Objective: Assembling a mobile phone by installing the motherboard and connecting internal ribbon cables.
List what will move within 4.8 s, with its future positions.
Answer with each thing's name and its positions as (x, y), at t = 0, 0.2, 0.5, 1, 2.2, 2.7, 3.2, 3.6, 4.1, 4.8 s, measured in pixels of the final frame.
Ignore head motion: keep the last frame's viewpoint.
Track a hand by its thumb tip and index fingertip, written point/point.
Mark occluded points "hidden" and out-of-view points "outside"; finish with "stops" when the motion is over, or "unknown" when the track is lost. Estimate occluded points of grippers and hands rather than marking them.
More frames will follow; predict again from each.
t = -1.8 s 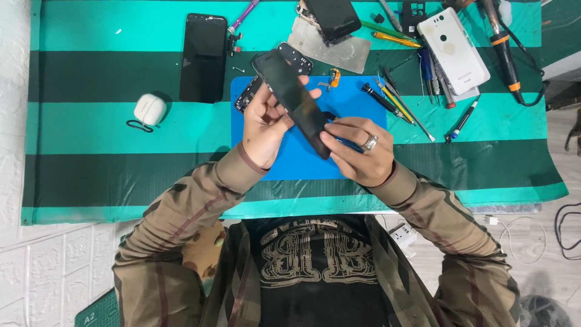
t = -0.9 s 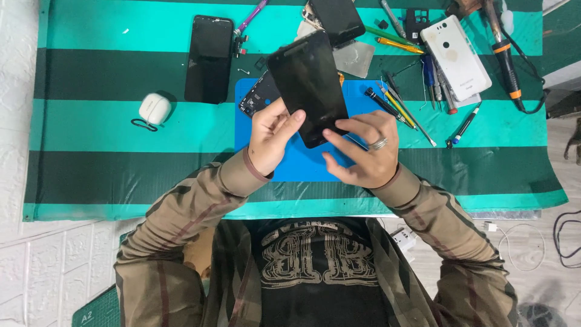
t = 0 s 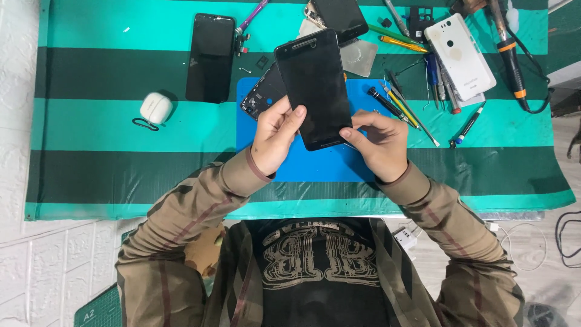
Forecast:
phone screen assembly with motherboard: (315, 90) (316, 92) (318, 90) (331, 86) (326, 73) (312, 86) (328, 93) (313, 113) (317, 125) (310, 125)
left hand: (301, 108)/(312, 92) (299, 112)/(312, 100) (316, 120)/(317, 89) (322, 126)/(318, 100) (327, 126)/(312, 87) (317, 120)/(317, 121) (323, 124)/(316, 125) (332, 139)/(330, 128) (329, 138)/(323, 139) (329, 140)/(323, 147)
right hand: (343, 130)/(345, 122) (342, 132)/(345, 125) (344, 130)/(349, 121) (359, 112)/(349, 109) (352, 128)/(358, 112) (346, 127)/(356, 110) (364, 118)/(362, 113) (355, 134)/(346, 128) (338, 145)/(336, 135) (340, 148)/(336, 146)

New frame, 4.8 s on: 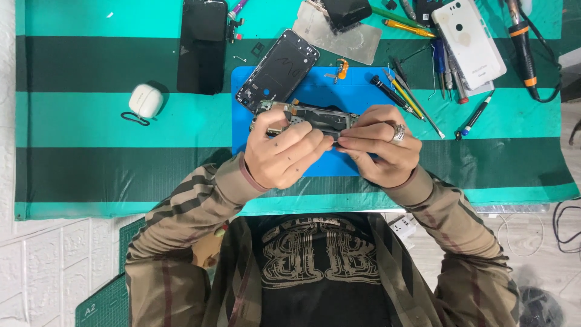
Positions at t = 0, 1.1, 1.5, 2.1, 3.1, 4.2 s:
phone screen assembly with motherboard: (310, 121) (326, 124) (334, 126) stops
left hand: (330, 137)/(324, 144) (324, 135)/(333, 126) (331, 136)/(337, 141) (333, 132)/(339, 138) (330, 133)/(331, 141) (324, 131)/(333, 129)
right hand: (342, 146)/(337, 143) (366, 140)/(368, 140) (341, 142)/(341, 142) (342, 146)/(344, 144) (347, 148)/(342, 140) (360, 147)/(350, 138)

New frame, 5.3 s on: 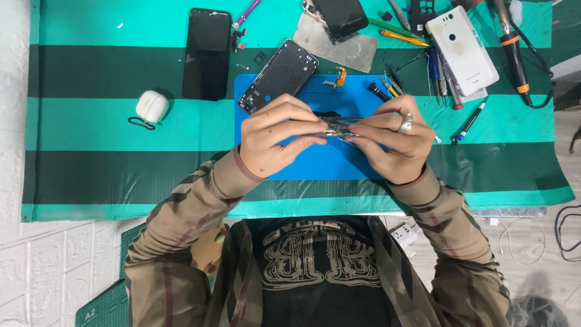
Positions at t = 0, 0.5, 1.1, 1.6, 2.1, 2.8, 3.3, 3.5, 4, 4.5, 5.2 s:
phone screen assembly with motherboard: (334, 127) (334, 127) (344, 135) (334, 127) (328, 127) (328, 126) (322, 126) (320, 128) (319, 131) (324, 128) (328, 121)
left hand: (324, 133)/(327, 129) (320, 131)/(326, 133) (323, 144)/(326, 139) (324, 142)/(331, 141) (328, 150)/(331, 151) (335, 149)/(336, 143) (326, 136)/(329, 140) (329, 133)/(331, 134) (326, 138)/(334, 134) (324, 130)/(328, 127) (323, 127)/(324, 123)
right hand: (351, 134)/(351, 132) (346, 130)/(345, 126) (372, 147)/(364, 140) (347, 151)/(343, 146) (335, 155)/(336, 147) (340, 151)/(340, 145) (338, 145)/(333, 140) (336, 140)/(335, 137) (334, 142)/(331, 139) (337, 138)/(337, 131) (342, 128)/(338, 121)

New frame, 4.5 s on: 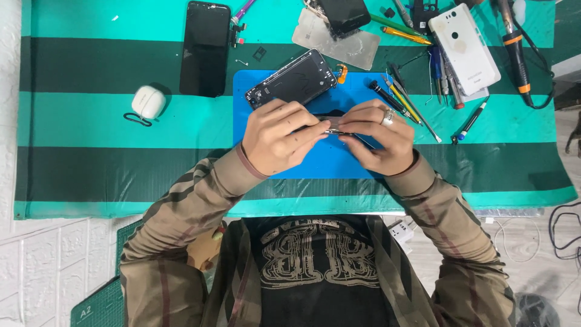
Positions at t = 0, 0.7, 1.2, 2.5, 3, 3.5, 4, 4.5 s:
phone screen assembly with motherboard: (325, 126) (329, 120) (325, 123) (335, 123) (344, 121) (344, 119) (346, 122) (338, 133)
left hand: (326, 129)/(329, 126) (324, 125)/(325, 122) (327, 135)/(326, 135) (320, 132)/(329, 133) (326, 131)/(336, 136) (318, 127)/(327, 128) (329, 134)/(338, 138) (324, 136)/(331, 133)
right hand: (338, 137)/(338, 130) (343, 126)/(339, 120) (335, 139)/(333, 133) (341, 133)/(341, 128) (339, 138)/(334, 136) (352, 132)/(347, 128) (345, 137)/(337, 133) (344, 138)/(344, 135)

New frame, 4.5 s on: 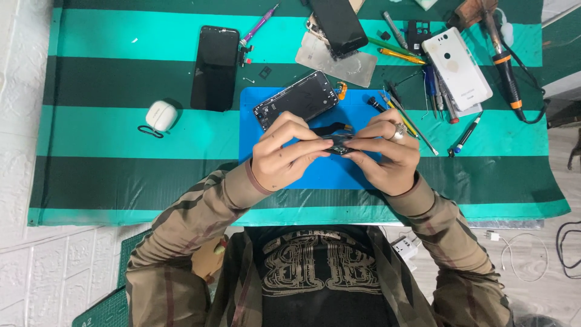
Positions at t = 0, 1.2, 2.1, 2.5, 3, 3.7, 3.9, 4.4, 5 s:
phone screen assembly with motherboard: (339, 144) (336, 140) (341, 153) (343, 130) (344, 152) (336, 132) (332, 121) (328, 110) (331, 117)
left hand: (325, 146)/(332, 143) (331, 159)/(335, 160) (330, 155)/(338, 153) (320, 128)/(326, 122) (317, 128)/(322, 121) (314, 168)/(323, 173) (314, 166)/(317, 173) (312, 171)/(311, 178) (311, 178)/(310, 184)
right hand: (345, 149)/(344, 146) (341, 163)/(342, 165) (348, 162)/(348, 153) (359, 135)/(360, 126) (365, 127)/(365, 121) (356, 171)/(363, 174) (360, 169)/(362, 176) (358, 171)/(355, 177) (359, 179)/(362, 188)

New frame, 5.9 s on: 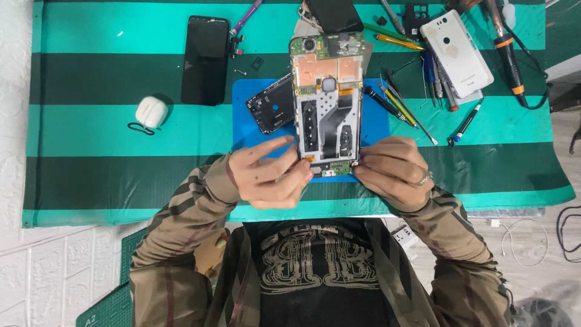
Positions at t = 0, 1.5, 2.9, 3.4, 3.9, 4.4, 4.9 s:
phone screen assembly with motherboard: (327, 104) (325, 127) (362, 94) (375, 118) (360, 124) (352, 122) (350, 121)
left hand: (312, 171)/(306, 175) (320, 149)/(327, 152) (307, 117)/(302, 78) (339, 171)/(345, 147) (329, 133)/(338, 132) (335, 152)/(334, 118) (333, 150)/(333, 119)
right hand: (352, 167)/(355, 172) (337, 157)/(346, 155) (421, 121)/(396, 64) (435, 88)/(347, 94) (413, 97)/(358, 73) (397, 101)/(369, 80) (393, 101)/(366, 81)

